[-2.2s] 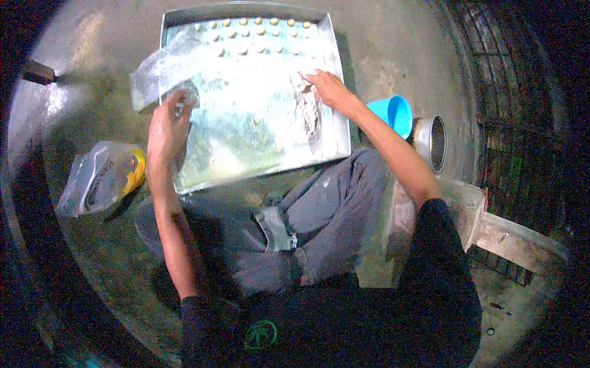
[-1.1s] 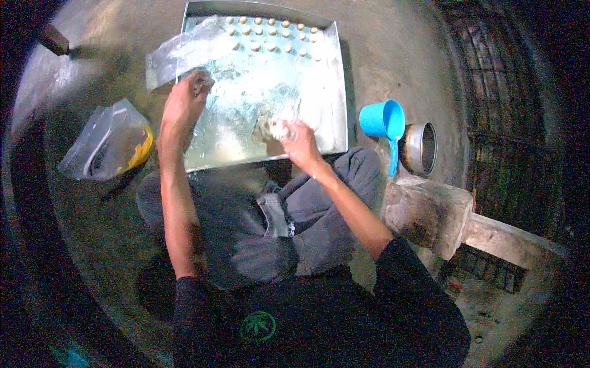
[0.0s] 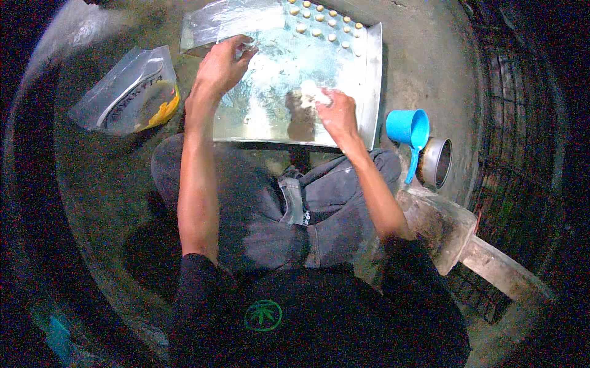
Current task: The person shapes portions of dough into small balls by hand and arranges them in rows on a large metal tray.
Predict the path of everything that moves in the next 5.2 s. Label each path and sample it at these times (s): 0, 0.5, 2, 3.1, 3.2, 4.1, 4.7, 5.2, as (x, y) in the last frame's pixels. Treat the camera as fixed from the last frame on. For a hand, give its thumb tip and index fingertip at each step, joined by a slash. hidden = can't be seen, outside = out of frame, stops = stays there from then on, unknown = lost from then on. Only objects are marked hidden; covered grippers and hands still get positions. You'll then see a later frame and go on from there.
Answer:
soft pale dough lump: (313, 95) (283, 116) (351, 118) (309, 101) (307, 97) (228, 120) (335, 132) (339, 83)
left hand: (255, 52)/(247, 42) (252, 53)/(246, 44) (255, 58)/(247, 50) (250, 54)/(243, 44) (250, 52)/(243, 44) (238, 44)/(236, 37) (238, 48)/(234, 40) (233, 49)/(230, 42)
right hand: (319, 103)/(322, 90) (282, 131)/(274, 118) (350, 120)/(348, 104) (308, 107)/(311, 93) (300, 108)/(305, 89) (224, 132)/(223, 126) (340, 142)/(334, 140) (352, 88)/(344, 74)

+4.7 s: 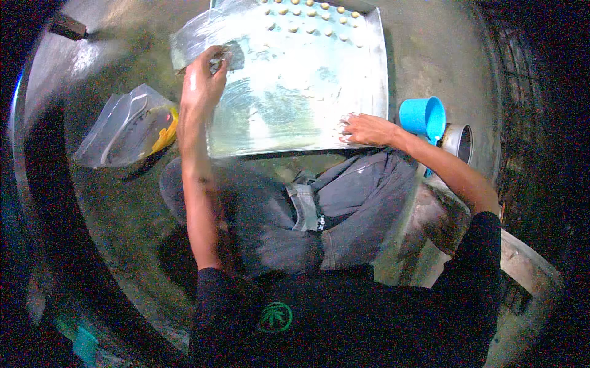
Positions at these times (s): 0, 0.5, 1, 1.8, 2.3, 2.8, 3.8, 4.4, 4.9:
clear plastic sheet: (208, 35) (217, 28) (221, 26) (219, 32) (214, 33) (210, 40) (215, 33) stops
soft pale dough lump: (345, 130) (344, 77) (358, 128) (361, 130) (364, 132) (335, 123) (340, 87) (266, 135) (356, 82)
left hand: (228, 59)/(223, 51) (223, 61)/(221, 53) (227, 59)/(223, 50) (234, 60)/(229, 51) (237, 58)/(233, 49) (241, 55)/(234, 47) (232, 60)/(228, 51) (233, 63)/(229, 53) (239, 65)/(233, 53)
right hand: (351, 140)/(346, 138) (358, 81)/(348, 67) (364, 131)/(358, 125) (361, 136)/(363, 121) (363, 131)/(368, 127) (330, 125)/(339, 123) (340, 87)/(343, 71) (274, 142)/(281, 144) (352, 82)/(356, 75)

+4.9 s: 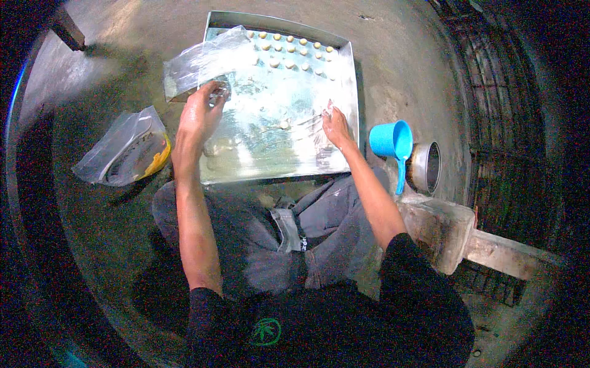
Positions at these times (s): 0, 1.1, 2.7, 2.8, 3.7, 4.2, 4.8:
clear plastic sheet: (208, 61) (207, 60) (205, 60) (205, 60) (205, 59) (193, 63) (260, 7)
soft pale dough lump: (327, 112) (317, 130) (298, 129) (293, 130) (257, 140) (261, 140) (264, 134)
left hand: (226, 95)/(220, 84) (224, 100)/(220, 88) (282, 129)/(282, 98) (278, 127)/(278, 99) (192, 89)/(187, 89) (176, 99)/(162, 71) (248, 62)/(235, 50)
right hand: (324, 112)/(328, 105) (316, 135)/(318, 131) (319, 120)/(304, 109) (309, 123)/(297, 111) (265, 141)/(260, 130) (269, 148)/(263, 135) (279, 122)/(257, 120)

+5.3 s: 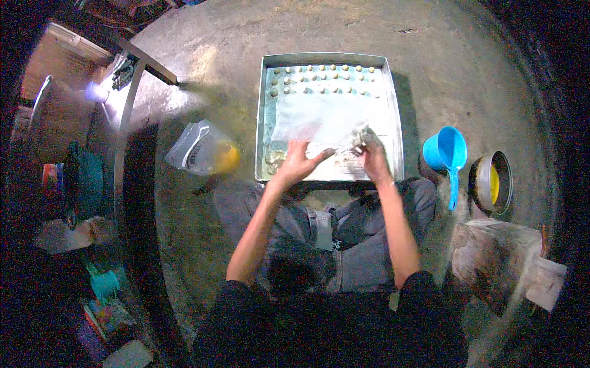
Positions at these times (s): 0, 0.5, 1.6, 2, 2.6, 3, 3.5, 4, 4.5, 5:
clear plastic sheet: (318, 120) (326, 131) (319, 136) (323, 132) (319, 132) (319, 138) (318, 135) (251, 97) (233, 106) (254, 113)
soft pale dough lump: (360, 141) (357, 125) (345, 128) (358, 125) (356, 122) (354, 119) (354, 108) (355, 147) (353, 159) (324, 168)
left hand: (329, 152)/(314, 126) (303, 157)/(294, 133) (303, 150)/(299, 142) (302, 150)/(300, 142) (304, 152)/(298, 139) (301, 151)/(296, 143) (292, 142)/(288, 137) (237, 102)/(240, 100) (227, 114)/(226, 109) (261, 134)/(252, 125)
right hand: (365, 135)/(360, 127) (356, 129)/(355, 116) (342, 138)/(338, 122) (352, 133)/(351, 124) (349, 129)/(349, 119) (347, 126)/(344, 115) (351, 108)/(348, 98) (356, 145)/(353, 136) (353, 157)/(352, 149) (319, 172)/(323, 173)

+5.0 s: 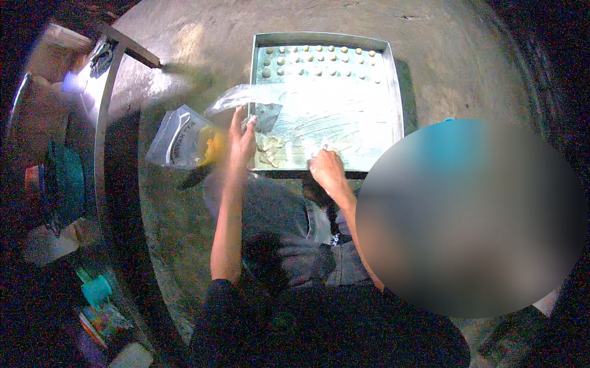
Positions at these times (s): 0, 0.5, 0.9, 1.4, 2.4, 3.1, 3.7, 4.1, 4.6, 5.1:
soft pale dough lump: (319, 156) (286, 138) (274, 149) (327, 152) (270, 148) (274, 137) (269, 154) (293, 158) (286, 157) (283, 148)
left hand: (252, 120)/(242, 110) (232, 118)/(230, 112) (243, 115)/(242, 107) (255, 118)/(254, 109) (249, 117)/(248, 108) (249, 115)/(248, 106) (250, 116)/(251, 109) stops
right hand: (314, 161)/(318, 161) (290, 141)/(280, 129) (277, 162)/(272, 154) (338, 158)/(325, 142) (275, 154)/(269, 148) (275, 146)/(276, 138) (274, 160)/(269, 154) (312, 168)/(306, 160) (309, 163)/(296, 159) (293, 152)/(287, 149)

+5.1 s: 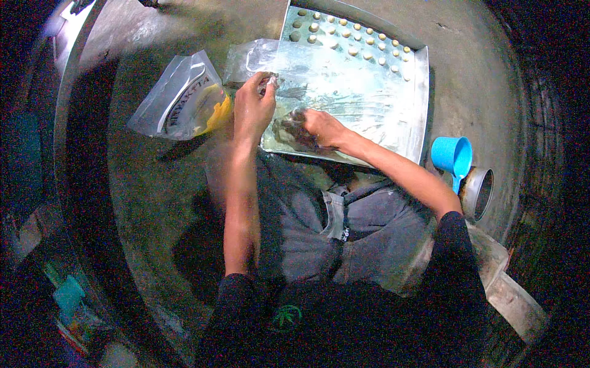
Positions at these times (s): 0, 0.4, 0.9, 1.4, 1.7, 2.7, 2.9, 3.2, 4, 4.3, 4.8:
soft pale dough lump: (293, 125) (284, 97) (285, 133) (375, 150) (392, 129) (357, 112) (308, 106) (298, 114) (357, 137) (311, 128) (308, 126)
right hand: (305, 132)/(298, 127) (290, 107)/(284, 94) (292, 147)/(291, 142) (382, 159)/(369, 147) (396, 134)/(394, 119) (353, 122)/(356, 107) (316, 129)/(314, 108) (310, 128)/(299, 112) (358, 155)/(345, 135) (325, 151)/(325, 139) (330, 148)/(333, 140)

